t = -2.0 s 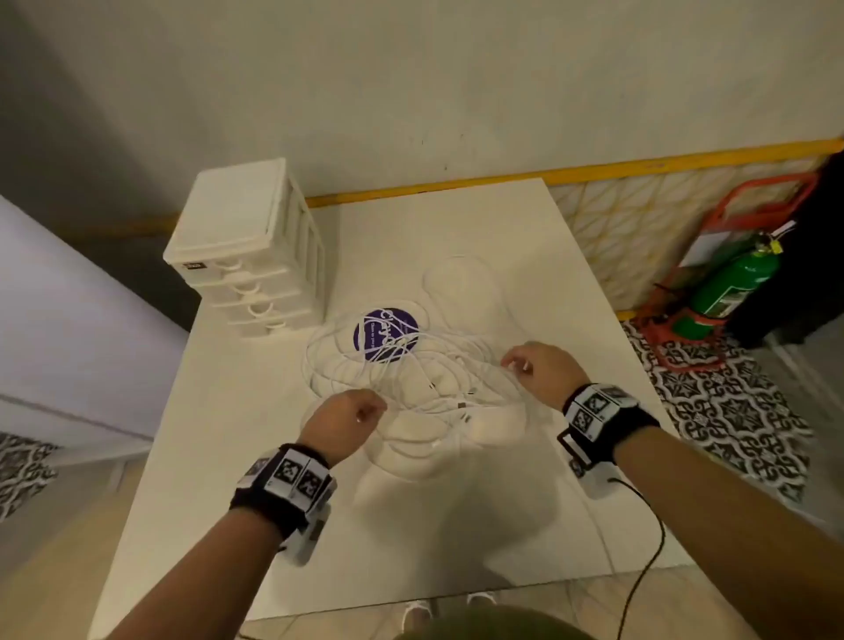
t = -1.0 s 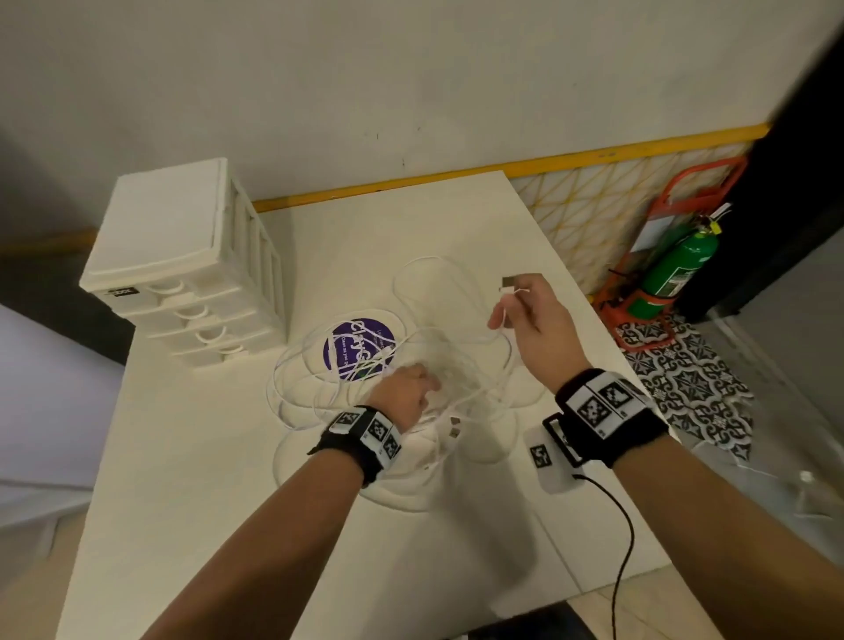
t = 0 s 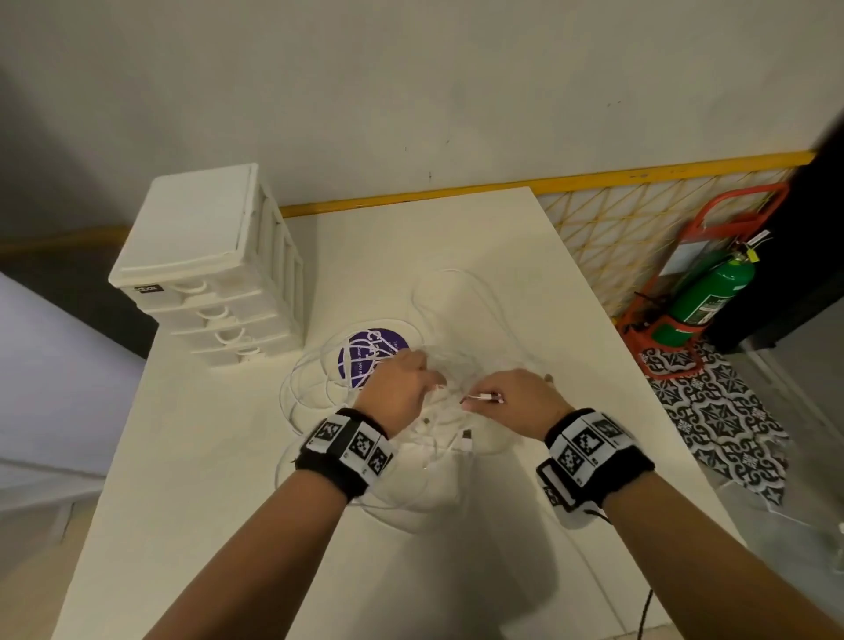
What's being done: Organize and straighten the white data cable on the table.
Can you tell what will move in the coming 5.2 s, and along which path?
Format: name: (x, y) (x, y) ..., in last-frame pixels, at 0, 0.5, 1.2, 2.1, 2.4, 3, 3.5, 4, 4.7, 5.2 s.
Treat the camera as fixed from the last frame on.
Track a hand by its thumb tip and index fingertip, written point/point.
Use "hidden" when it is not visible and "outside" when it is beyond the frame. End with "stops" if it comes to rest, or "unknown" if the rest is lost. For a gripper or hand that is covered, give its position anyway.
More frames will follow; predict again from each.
white data cable bundle: (435, 402) (434, 404) (414, 382) (420, 383) (417, 392) (415, 394) (429, 394) (433, 396) (440, 395) (420, 392)
left hand: (428, 395)/(438, 392) (446, 397)/(438, 394) (301, 249)/(314, 250) (312, 290)/(322, 301) (400, 303)/(406, 310) (425, 314)/(430, 317) (413, 321)/(414, 336) (379, 305)/(390, 315) (370, 310)/(383, 327) (387, 308)/(415, 313)
right hand: (461, 403)/(464, 400) (470, 403)/(474, 407) (471, 424)/(484, 426) (517, 314)/(502, 316) (424, 336)/(414, 341) (423, 342)/(425, 374) (465, 338)/(460, 339) (536, 388)/(529, 392) (512, 360)/(516, 357) (415, 330)/(412, 322)

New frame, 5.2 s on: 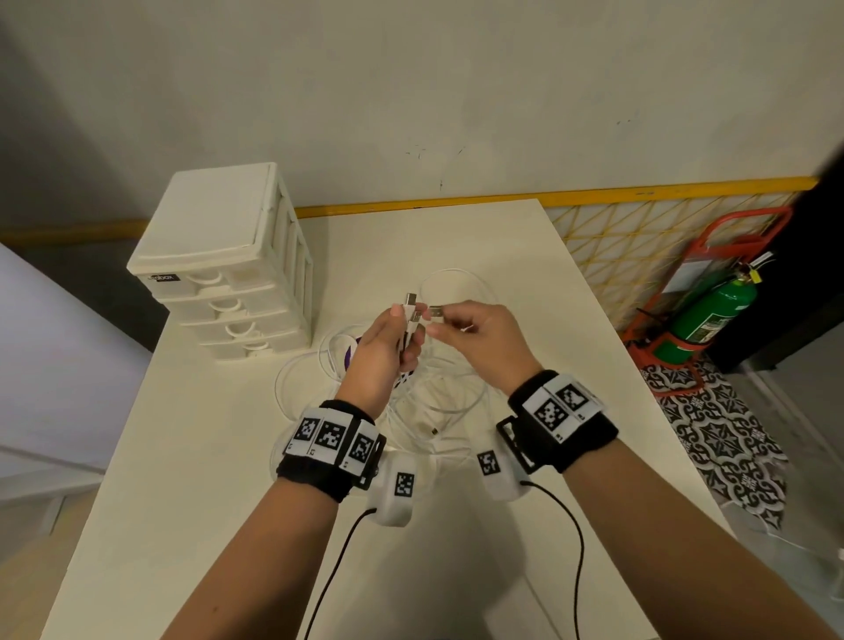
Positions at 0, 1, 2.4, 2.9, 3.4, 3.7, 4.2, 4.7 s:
white data cable bundle: (431, 389) (421, 397) (405, 372) (424, 326) (429, 353) (425, 362) (406, 357) (413, 358)
left hand: (400, 306)/(427, 312) (413, 324)/(425, 324) (312, 232)/(339, 228) (239, 204)/(266, 195) (233, 239)/(256, 232) (218, 250)/(243, 242) (283, 259)/(307, 252) (223, 266)/(247, 256)
right hand: (427, 328)/(425, 320) (415, 342)/(419, 337) (425, 386)/(420, 381) (477, 324)/(472, 307) (494, 340)/(483, 308) (471, 359)/(464, 340) (420, 424)/(399, 357) (438, 382)/(437, 371)

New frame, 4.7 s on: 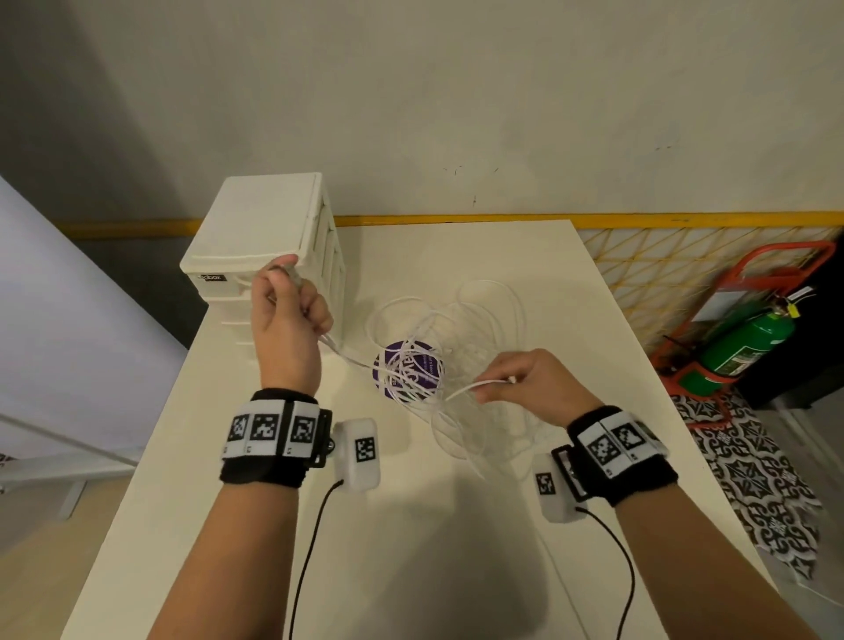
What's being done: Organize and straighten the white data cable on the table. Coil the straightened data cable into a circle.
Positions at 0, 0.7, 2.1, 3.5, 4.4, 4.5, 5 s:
white data cable bundle: (451, 372) (442, 367) (475, 374) (475, 356) (471, 351) (473, 350) (464, 356)
left hand: (277, 271)/(300, 263) (331, 258)/(354, 251) (437, 348)/(436, 365) (372, 297)/(380, 318) (382, 298)/(386, 310) (382, 307)/(388, 327) (387, 312)/(395, 341)
right hand: (473, 398)/(472, 387) (440, 378)/(439, 376) (477, 304)/(473, 311) (516, 314)/(564, 293) (505, 317)/(503, 305) (505, 312)/(508, 303) (488, 318)/(487, 321)

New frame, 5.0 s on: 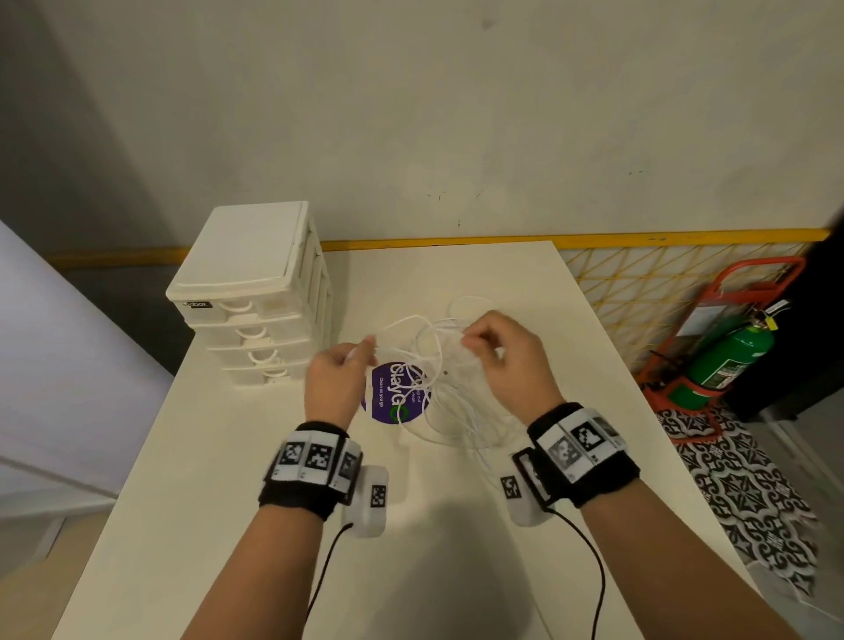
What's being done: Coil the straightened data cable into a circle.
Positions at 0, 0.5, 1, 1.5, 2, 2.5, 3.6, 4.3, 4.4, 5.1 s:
white data cable bundle: (446, 376) (452, 382) (443, 376) (440, 335) (448, 383) (451, 382) (446, 397) (453, 392) (452, 391) (446, 388)
left hand: (370, 335)/(378, 363) (410, 346)/(417, 378) (384, 334)/(398, 350) (319, 320)/(332, 326) (332, 344)/(344, 352) (321, 351)/(326, 363) (384, 350)/(399, 368) (360, 341)/(373, 361) (375, 344)/(389, 364) (362, 323)/(396, 343)
right hand: (468, 339)/(467, 341) (471, 358)/(457, 355) (459, 399)/(474, 357) (558, 284)/(546, 272) (472, 423)/(480, 345) (517, 363)/(517, 336) (444, 367)/(417, 341) (490, 363)/(473, 324) (465, 357)/(452, 313) (447, 385)/(447, 365)

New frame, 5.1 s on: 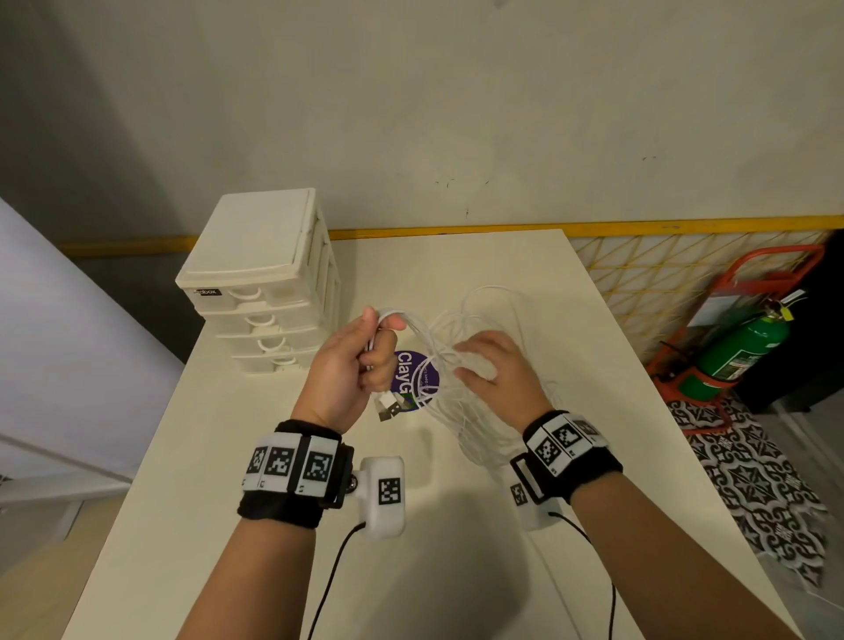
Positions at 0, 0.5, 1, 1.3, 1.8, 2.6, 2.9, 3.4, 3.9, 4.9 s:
white data cable bundle: (455, 376) (458, 378) (455, 375) (459, 368) (465, 386) (469, 392) (472, 399) (484, 389) (468, 400) (471, 385)
left hand: (371, 310)/(406, 329) (424, 330)/(421, 348) (337, 316)/(355, 332) (311, 319)/(329, 332) (410, 337)/(410, 304) (441, 363)/(446, 361) (450, 383)/(443, 394) (422, 366)/(420, 371) (430, 394)/(428, 409) (445, 384)/(439, 384)
right hand: (456, 373)/(456, 353) (464, 334)/(460, 297) (467, 343)/(477, 334) (508, 330)/(507, 336) (474, 341)/(451, 332) (439, 349)/(443, 334) (462, 347)/(446, 353) (608, 333)/(599, 297) (478, 363)/(443, 321) (520, 190)/(512, 193)

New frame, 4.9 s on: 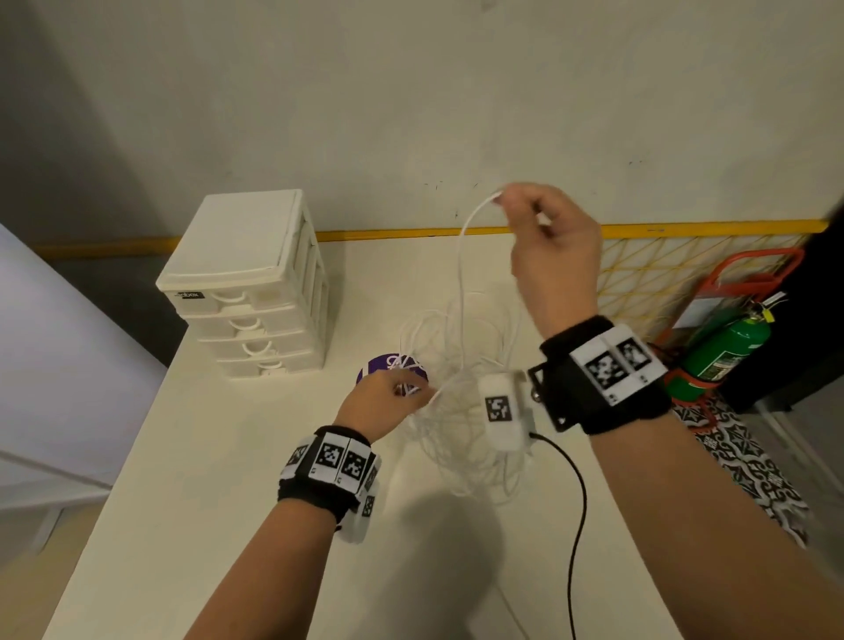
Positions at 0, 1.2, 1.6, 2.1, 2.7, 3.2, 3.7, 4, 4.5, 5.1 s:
white data cable bundle: (459, 389) (452, 396) (454, 398) (451, 400) (447, 407) (409, 367) (419, 386) stops
left hand: (434, 388)/(428, 388) (430, 402)/(413, 363) (420, 379)/(424, 374) (415, 399)/(393, 364) (444, 408)/(446, 407) (328, 365)/(326, 373) (373, 366)/(366, 370) (416, 386)/(404, 406) (415, 395)/(391, 428) (369, 345)/(377, 354)
right hand: (507, 193)/(498, 196) (461, 387)/(452, 379) (473, 299)/(464, 296) (546, 319)/(536, 298) (428, 323)/(420, 334) (614, 236)/(596, 243) (517, 313)/(499, 295) (452, 375)/(460, 384) (461, 282)/(439, 285) (545, 329)/(563, 306)

